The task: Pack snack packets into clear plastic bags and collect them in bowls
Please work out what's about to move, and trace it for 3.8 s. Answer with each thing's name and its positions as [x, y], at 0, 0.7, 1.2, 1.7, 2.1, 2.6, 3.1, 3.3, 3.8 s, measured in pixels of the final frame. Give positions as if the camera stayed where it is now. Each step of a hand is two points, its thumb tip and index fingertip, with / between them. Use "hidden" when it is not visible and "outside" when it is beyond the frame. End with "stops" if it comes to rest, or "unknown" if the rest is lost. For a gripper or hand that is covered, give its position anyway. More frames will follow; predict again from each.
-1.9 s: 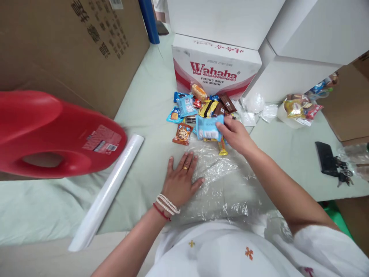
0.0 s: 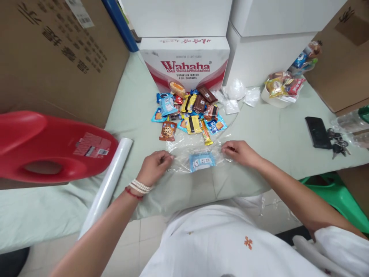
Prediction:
light blue snack packet: [202, 162] [201, 164] [201, 166] [198, 163] [200, 158] [200, 160] [190, 163] [188, 161] [247, 134]
clear plastic bag: [199, 157] [195, 154] [196, 159] [201, 163] [210, 160] [207, 160] [190, 162] [188, 161] [249, 128]
left hand: [173, 157]/[169, 163] [182, 180]/[193, 170] [192, 169]/[197, 167] [176, 164]/[170, 160] [203, 169]/[208, 163] [202, 175]/[209, 165] [177, 169]/[180, 163] [177, 162]/[179, 164] [175, 157]/[179, 163]
right hand: [223, 151]/[222, 154] [199, 141]/[197, 130] [201, 160]/[196, 160] [203, 176]/[192, 172] [210, 182]/[200, 179] [221, 158]/[222, 160] [188, 155]/[188, 155] [182, 171]/[187, 161] [261, 122]/[251, 121]

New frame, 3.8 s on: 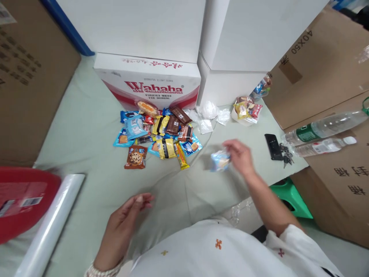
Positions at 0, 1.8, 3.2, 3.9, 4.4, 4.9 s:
light blue snack packet: [220, 160] [253, 103] [259, 105] stops
clear plastic bag: [220, 160] [253, 103] [259, 105] stops
clear plastic bag: [205, 126] [205, 126] [209, 136] [196, 167] [186, 171] [181, 178]
left hand: [145, 197]/[151, 197] [178, 188]/[178, 190] [158, 198]/[163, 199] [186, 179]/[181, 182] [184, 185]/[178, 186] [184, 189]/[179, 192]
right hand: [231, 148]/[223, 146] [261, 95]/[259, 97] [212, 137]/[212, 139] [211, 165]/[211, 164] [190, 174]/[192, 175] [183, 176]/[186, 178]

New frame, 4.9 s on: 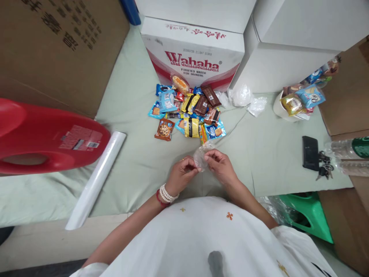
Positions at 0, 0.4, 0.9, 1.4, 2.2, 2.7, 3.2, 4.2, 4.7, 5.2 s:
clear plastic bag: [201, 158] [204, 153] [190, 152] [212, 161] [206, 162] [203, 159] [203, 162] [199, 170] [193, 173] [202, 165]
left hand: [202, 169]/[196, 170] [184, 163]/[179, 165] [159, 142]/[152, 144] [212, 160]/[207, 162] [193, 166]/[188, 165] [189, 163]/[186, 166] [185, 163]/[187, 163] [184, 158]/[183, 162] [161, 166]/[155, 161] [184, 173]/[181, 155]
right hand: [204, 156]/[205, 159] [230, 154]/[231, 155] [221, 171]/[218, 172] [218, 174]/[216, 176] [219, 157]/[219, 158] [214, 158]/[213, 159] [219, 156]/[219, 159] [216, 155]/[215, 159] [219, 155]/[218, 159] [238, 153]/[237, 155]

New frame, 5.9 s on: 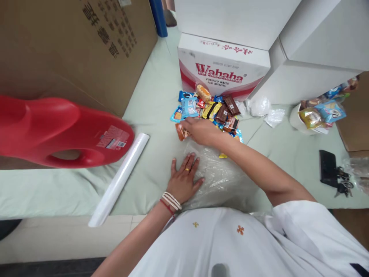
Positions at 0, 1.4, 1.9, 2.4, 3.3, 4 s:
clear plastic bag: [219, 175] [216, 179] [212, 179] [214, 175] [215, 175] [206, 162]
brown cookie packet: [182, 131] [209, 172] [212, 173] hidden hidden [214, 177]
yellow snack packet with black stripe: [211, 133] [211, 133] [206, 131] [209, 171] [216, 176] [213, 165]
left hand: [203, 178]/[199, 159] [195, 172]/[195, 156] [195, 172]/[194, 156] [195, 172]/[194, 156] [182, 193]/[186, 191] [188, 163]/[184, 170]
right hand: [191, 133]/[182, 126] [209, 179]/[207, 164] [206, 138]/[211, 128] [212, 180]/[209, 165] [243, 197]/[240, 199] [225, 162]/[224, 157]

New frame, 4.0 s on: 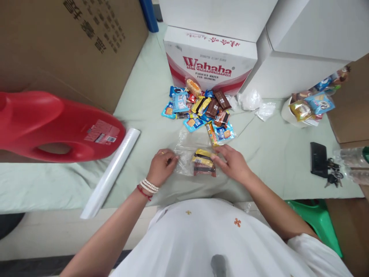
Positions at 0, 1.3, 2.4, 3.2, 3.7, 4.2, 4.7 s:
clear plastic bag: [196, 155] [199, 155] [194, 163] [202, 168] [210, 164] [199, 161] [194, 165]
yellow snack packet with black stripe: [203, 158] [206, 168] [201, 163] [200, 165] [203, 161] [198, 158] hidden
left hand: [178, 156]/[175, 164] [200, 172]/[207, 169] [200, 175]/[203, 176] [185, 169]/[183, 171] [203, 181]/[211, 165] [199, 173]/[206, 168] [190, 158]/[195, 160]
right hand: [213, 155]/[213, 150] [221, 171]/[220, 167] [206, 174]/[203, 175] [204, 176]/[192, 176] [220, 169]/[222, 157] [202, 156]/[200, 159] [192, 176]/[193, 162]

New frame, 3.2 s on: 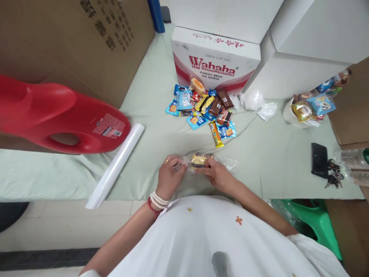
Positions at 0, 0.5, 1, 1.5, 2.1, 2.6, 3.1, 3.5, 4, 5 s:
clear plastic bag: [205, 162] [212, 158] [201, 155] [197, 158] [287, 125] [280, 115] stops
brown cookie packet: hidden hidden hidden hidden [287, 125] [280, 115] stops
clear plastic bag: [268, 111] [268, 111] [268, 111] [268, 111] [268, 111] [268, 111] [265, 107] [245, 136] [231, 148] [218, 147]
left hand: [187, 164]/[185, 166] [204, 176]/[213, 161] [200, 168]/[208, 164] [192, 152]/[197, 155] [177, 157]/[176, 160] [183, 166]/[182, 165] [181, 168]/[181, 167] [206, 155]/[208, 156] [216, 153]/[215, 154] [209, 157]/[210, 160]
right hand: [205, 172]/[194, 172] [221, 165]/[223, 154] [204, 152]/[202, 154] [194, 172]/[195, 158] [289, 127]/[287, 126] [287, 119]/[289, 120] [272, 111]/[270, 111] [241, 142]/[244, 143] [233, 151]/[233, 153] [216, 153]/[216, 158]

